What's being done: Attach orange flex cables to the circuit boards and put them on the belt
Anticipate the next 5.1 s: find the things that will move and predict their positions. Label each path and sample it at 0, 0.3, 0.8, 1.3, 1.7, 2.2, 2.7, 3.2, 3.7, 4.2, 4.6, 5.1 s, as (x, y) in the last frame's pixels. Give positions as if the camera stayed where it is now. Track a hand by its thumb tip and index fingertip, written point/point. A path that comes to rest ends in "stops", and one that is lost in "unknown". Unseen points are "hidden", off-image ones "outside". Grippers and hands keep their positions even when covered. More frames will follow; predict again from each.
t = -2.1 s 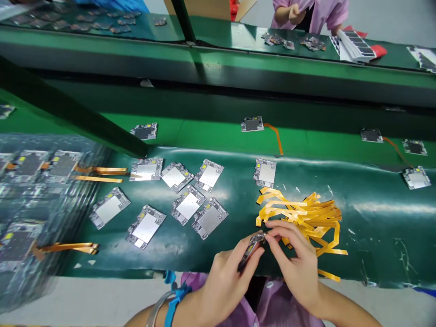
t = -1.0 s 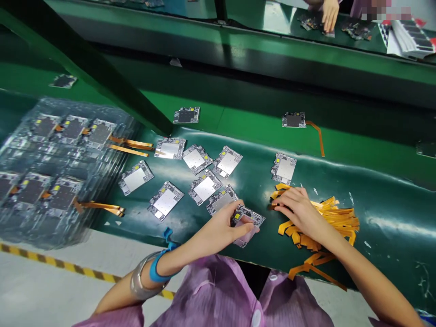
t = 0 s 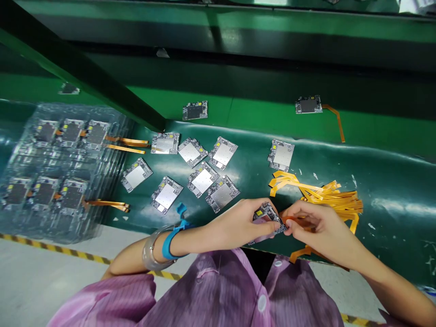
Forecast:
circuit board with metal shield: (267, 221) (268, 224) (263, 216) (262, 83) (337, 73) stops
circuit board with metal shield: (195, 111) (195, 111) (195, 111) (214, 110) (227, 110) (244, 143) (261, 206) (271, 209) (273, 196) (265, 214) (262, 220) (266, 215)
orange flex cable: (301, 223) (300, 225) (295, 219) (302, 123) (375, 97) stops
orange flex cable: hidden hidden hidden hidden (280, 178) (274, 190) (314, 188) (305, 206) (297, 200) (307, 206) (304, 214) (303, 212)
left hand: (281, 225)/(276, 226) (281, 227)/(278, 227) (279, 217)/(270, 220) (223, 119)/(219, 104) (231, 119)/(227, 106) (256, 152)/(246, 147) (272, 193)/(259, 191) (276, 207)/(264, 210) (281, 190)/(275, 187) (285, 208)/(272, 206) (277, 219)/(266, 214) (286, 217)/(272, 214)
right hand: (286, 225)/(286, 229) (288, 231)/(287, 238) (278, 223)/(276, 225) (288, 95)/(282, 102) (291, 171)/(289, 171) (271, 184)/(274, 183) (295, 185)/(295, 182) (289, 199)/(285, 201) (292, 202)/(291, 195) (294, 203)/(299, 210) (285, 220)/(294, 220) (284, 225)/(293, 221)

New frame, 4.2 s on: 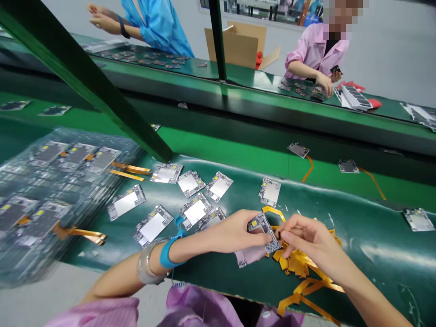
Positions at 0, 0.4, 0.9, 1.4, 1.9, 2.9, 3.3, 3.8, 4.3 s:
circuit board with metal shield: (258, 239) (255, 244) (258, 241) (255, 238) (282, 145) stops
circuit board with metal shield: (219, 186) (219, 186) (219, 186) (219, 186) (223, 184) (247, 214) (250, 220) (259, 231) (260, 236)
orange flex cable: (290, 235) (287, 243) (287, 243) (285, 235) (281, 159) stops
orange flex cable: hidden hidden hidden hidden hidden (265, 237) (283, 220) (289, 241) (288, 229)
left hand: (272, 239)/(262, 238) (266, 250)/(256, 245) (273, 248)/(261, 246) (277, 228)/(269, 230) (226, 190)/(220, 170) (253, 211)/(258, 205) (257, 220)/(256, 219) (266, 234)/(265, 235) (267, 229)/(265, 229)
right hand: (280, 233)/(284, 241) (272, 250)/(280, 253) (271, 256)/(280, 254) (267, 243)/(270, 240) (288, 144)/(286, 150) (274, 232)/(274, 236) (279, 222)/(278, 223) (272, 231)/(273, 235) (281, 233)/(282, 227)

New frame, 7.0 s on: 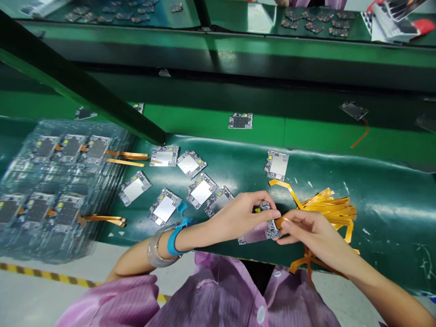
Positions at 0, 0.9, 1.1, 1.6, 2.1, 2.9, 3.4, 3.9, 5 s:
circuit board with metal shield: (261, 225) (374, 121) stops
circuit board with metal shield: (240, 121) (256, 121) (262, 127) (246, 181) (245, 197) (253, 218) (264, 222) hidden (258, 222)
orange flex cable: (286, 223) (391, 139) stops
orange flex cable: (287, 187) (285, 185) (276, 186) (273, 192) (269, 193) (295, 217) (298, 226) (323, 227) (295, 213)
left hand: (281, 214)/(275, 216) (260, 132)/(254, 116) (262, 129)/(259, 122) (254, 179)/(248, 174) (250, 195)/(244, 189) (264, 214)/(253, 209) (261, 225)/(249, 227) unknown
right hand: (277, 224)/(276, 231) (293, 178)/(293, 177) (280, 188)/(281, 189) (280, 189)/(277, 189) (273, 193)/(271, 196) (276, 209)/(276, 203) (274, 211)/(275, 216) (318, 212)/(290, 194) (288, 214)/(287, 213)

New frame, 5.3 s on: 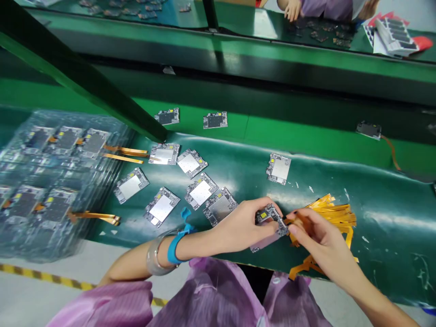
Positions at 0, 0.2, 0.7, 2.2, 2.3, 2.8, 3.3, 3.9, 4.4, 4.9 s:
circuit board with metal shield: (268, 225) (271, 223) (274, 224) (273, 232) (274, 236) (275, 235) (273, 231) (346, 119) stops
circuit board with metal shield: (168, 116) (168, 116) (168, 116) (168, 116) (168, 116) (168, 116) (168, 116) (233, 127) (258, 165) (274, 222)
orange flex cable: (302, 223) (299, 225) (304, 225) (298, 236) (298, 240) (302, 240) (306, 228) (370, 144) stops
orange flex cable: hidden hidden hidden hidden hidden hidden hidden hidden (285, 227) (305, 218)
left hand: (276, 226)/(281, 222) (282, 226)/(284, 222) (284, 227)/(288, 222) (283, 242)/(280, 238) (282, 245)/(280, 241) (286, 244)/(275, 239) (289, 213)/(281, 218) (233, 136)/(227, 120) (261, 171)/(255, 162) (277, 230)/(281, 213)
right hand: (288, 225)/(289, 224) (286, 225)/(289, 228) (290, 222)/(292, 225) (289, 243)/(299, 257) (288, 248)/(298, 259) (286, 245)/(295, 255) (283, 232)/(285, 231) (354, 136)/(350, 142) (283, 223)/(285, 229) (287, 212)/(288, 214)

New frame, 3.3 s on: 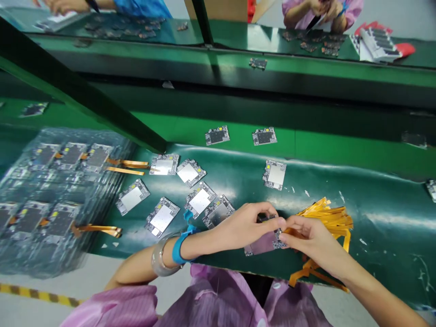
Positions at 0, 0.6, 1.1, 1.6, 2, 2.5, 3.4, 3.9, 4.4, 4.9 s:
circuit board with metal shield: (266, 236) (326, 130) stops
circuit board with metal shield: (217, 135) (229, 136) (252, 174) (268, 227) (265, 228) (262, 241) (262, 243) (258, 228) (279, 122) (279, 122)
circuit board with metal shield: (275, 174) (275, 174) (275, 174) (275, 174) (275, 174) (275, 174) (275, 174) (275, 174) (275, 174) (278, 182)
orange flex cable: (293, 233) (345, 154) stops
orange flex cable: hidden hidden (284, 232) (300, 222) (299, 224) (293, 234) (290, 244) (286, 219) (296, 141) (296, 141)
left hand: (284, 218)/(277, 224) (230, 144)/(224, 130) (256, 179)/(250, 169) (273, 236)/(278, 218) (281, 225)/(270, 223) (280, 240)/(264, 238) (278, 245)/(261, 241) (266, 208)/(257, 215) (260, 184)/(252, 171) (275, 187)/(277, 175)
right hand: (279, 237)/(281, 236) (343, 141)/(340, 147) (281, 228)/(283, 234) (283, 217)/(284, 219) (290, 231)/(293, 225) (284, 233)/(285, 243) (280, 243)/(284, 254) (272, 226)/(273, 227) (304, 125)/(302, 125) (302, 212)/(299, 209)

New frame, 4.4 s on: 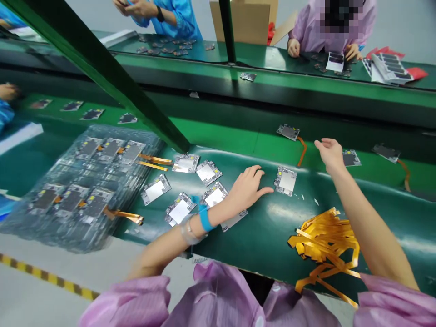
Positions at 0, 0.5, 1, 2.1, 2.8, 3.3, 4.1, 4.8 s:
circuit board with metal shield: (285, 180) (289, 188) (287, 227) (276, 220) (284, 242) stops
orange flex cable: hidden hidden hidden (301, 285) (309, 242) (309, 247) (306, 242) (307, 243)
left hand: (272, 188)/(265, 176) (286, 193)/(288, 181) (291, 233)/(284, 234) (285, 223)/(274, 217) (301, 246)/(290, 249) (299, 253)/(286, 255) stops
right hand: (316, 137)/(314, 137) (312, 218)/(309, 215) (300, 224)/(300, 227) (306, 283)/(305, 287) (309, 243)/(311, 251) (302, 249)/(307, 261) stops

